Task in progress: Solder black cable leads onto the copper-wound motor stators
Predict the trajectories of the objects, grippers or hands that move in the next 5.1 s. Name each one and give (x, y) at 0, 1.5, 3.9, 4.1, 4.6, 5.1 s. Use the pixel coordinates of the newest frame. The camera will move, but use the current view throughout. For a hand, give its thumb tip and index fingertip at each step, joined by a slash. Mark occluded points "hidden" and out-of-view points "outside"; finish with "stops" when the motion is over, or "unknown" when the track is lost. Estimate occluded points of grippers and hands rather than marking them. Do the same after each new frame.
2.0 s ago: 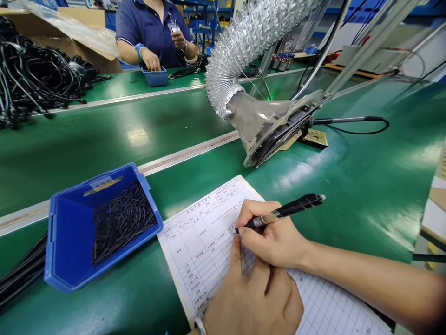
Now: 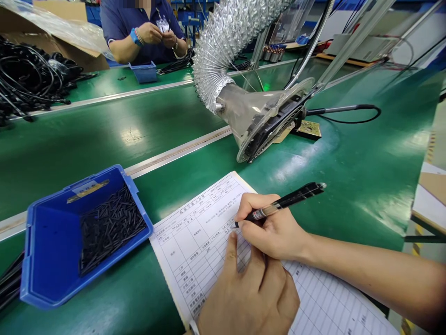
black ballpoint pen: (279, 205) (284, 191) (284, 193) (281, 195) (282, 197) (285, 197)
left hand: (284, 295)/(283, 268) (279, 287)/(280, 268) unknown
right hand: (248, 224)/(246, 228) (257, 210)/(254, 211) (255, 213)/(251, 210) (258, 213)/(255, 213) (258, 215)/(256, 217) (259, 214)/(256, 216)

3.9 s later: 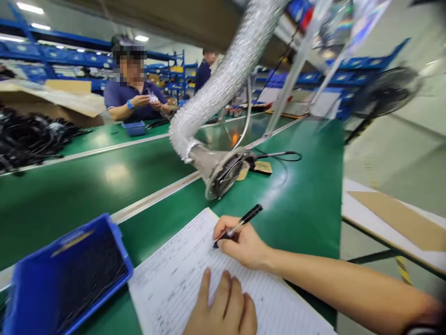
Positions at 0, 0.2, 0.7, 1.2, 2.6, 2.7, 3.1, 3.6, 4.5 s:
black ballpoint pen: (238, 225) (236, 227) (237, 229) (239, 228) (216, 245) (211, 248) (219, 253) (220, 253) (217, 250)
right hand: (220, 246)/(217, 243) (222, 246)/(220, 246) (222, 247)/(220, 249) (223, 246)/(221, 248) (196, 271)/(196, 273) (191, 274)/(193, 277) (199, 280)/(198, 284) (199, 277)/(198, 283) (198, 275)/(196, 279)

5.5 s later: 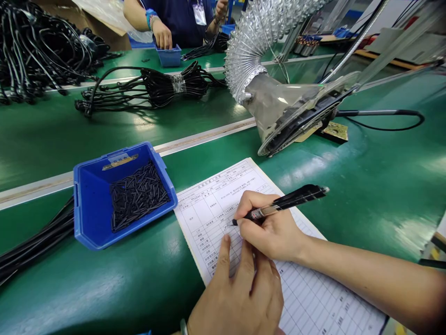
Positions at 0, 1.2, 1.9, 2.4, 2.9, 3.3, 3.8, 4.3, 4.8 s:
black ballpoint pen: (279, 206) (297, 196) (297, 196) (301, 193) (302, 195) (302, 197) (304, 195) stops
left hand: (286, 321)/(273, 262) (292, 286)/(287, 250) (289, 293)/(286, 251) (297, 296)/(288, 250) (302, 293)/(290, 250) stops
right hand: (247, 223)/(246, 228) (263, 209)/(259, 213) (265, 209)/(260, 212) (267, 208)/(264, 210) (268, 209)/(265, 212) stops

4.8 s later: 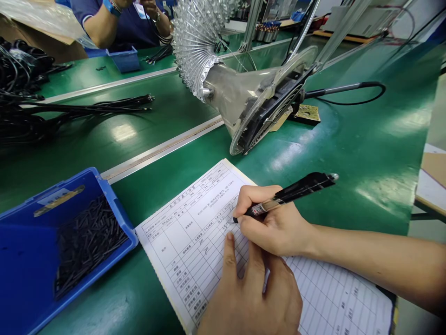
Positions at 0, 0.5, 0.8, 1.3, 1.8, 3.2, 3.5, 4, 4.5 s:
black ballpoint pen: (283, 197) (285, 198) (284, 199) (285, 199) (288, 199) (290, 187) (292, 188) (295, 186) (302, 185)
left hand: (302, 316)/(280, 263) (303, 316)/(280, 262) (302, 314)/(281, 262) (303, 313)/(280, 262) (305, 316)/(280, 262) (279, 281)/(276, 259) (279, 281)/(277, 260) (270, 279)/(277, 262) (271, 281)/(278, 261)
right hand: (249, 220)/(246, 225) (249, 221)/(245, 226) (248, 221)/(245, 226) (249, 221)/(247, 226) (251, 220)/(250, 226) (257, 209)/(253, 214) (258, 207)/(254, 212) (259, 207)/(259, 211) (260, 204)/(262, 209)

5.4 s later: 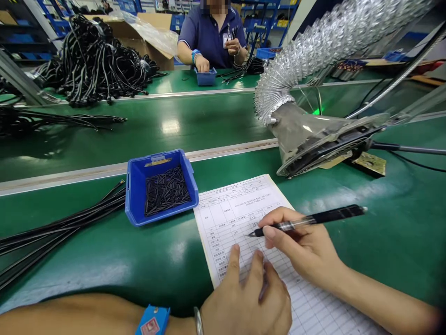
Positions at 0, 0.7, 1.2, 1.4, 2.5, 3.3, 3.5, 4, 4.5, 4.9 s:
black ballpoint pen: (307, 221) (292, 226) (296, 228) (295, 227) (318, 219) (316, 223) (318, 222) stops
left hand: (284, 312)/(282, 283) (281, 312)/(282, 281) (283, 314)/(282, 281) (281, 311)/(282, 282) (294, 274)/(297, 278) (294, 277)/(297, 281) (296, 276)/(295, 281) (294, 273)/(298, 281) (293, 273)/(297, 280) (293, 279)/(297, 279)
right hand: (267, 227)/(267, 231) (254, 232)/(253, 236) (258, 233)/(254, 237) (258, 233)/(255, 237) (278, 226)/(276, 226) (277, 227)/(274, 228) (276, 226)/(275, 228) (278, 227)/(277, 229) (278, 228)/(276, 230) (280, 226)/(278, 228)

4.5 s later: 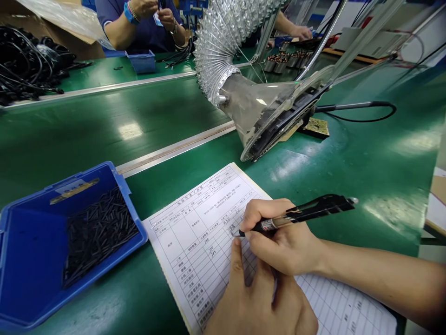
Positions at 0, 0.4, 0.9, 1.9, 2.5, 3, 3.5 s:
black ballpoint pen: (295, 215) (295, 212) (295, 213) (298, 210) (305, 191) (306, 198) (309, 198)
right hand: (254, 234)/(253, 239) (256, 230)/(255, 234) (259, 232)/(256, 237) (259, 229)/(257, 234) (267, 210)/(268, 213) (267, 218)/(269, 222) (269, 216)/(271, 221)

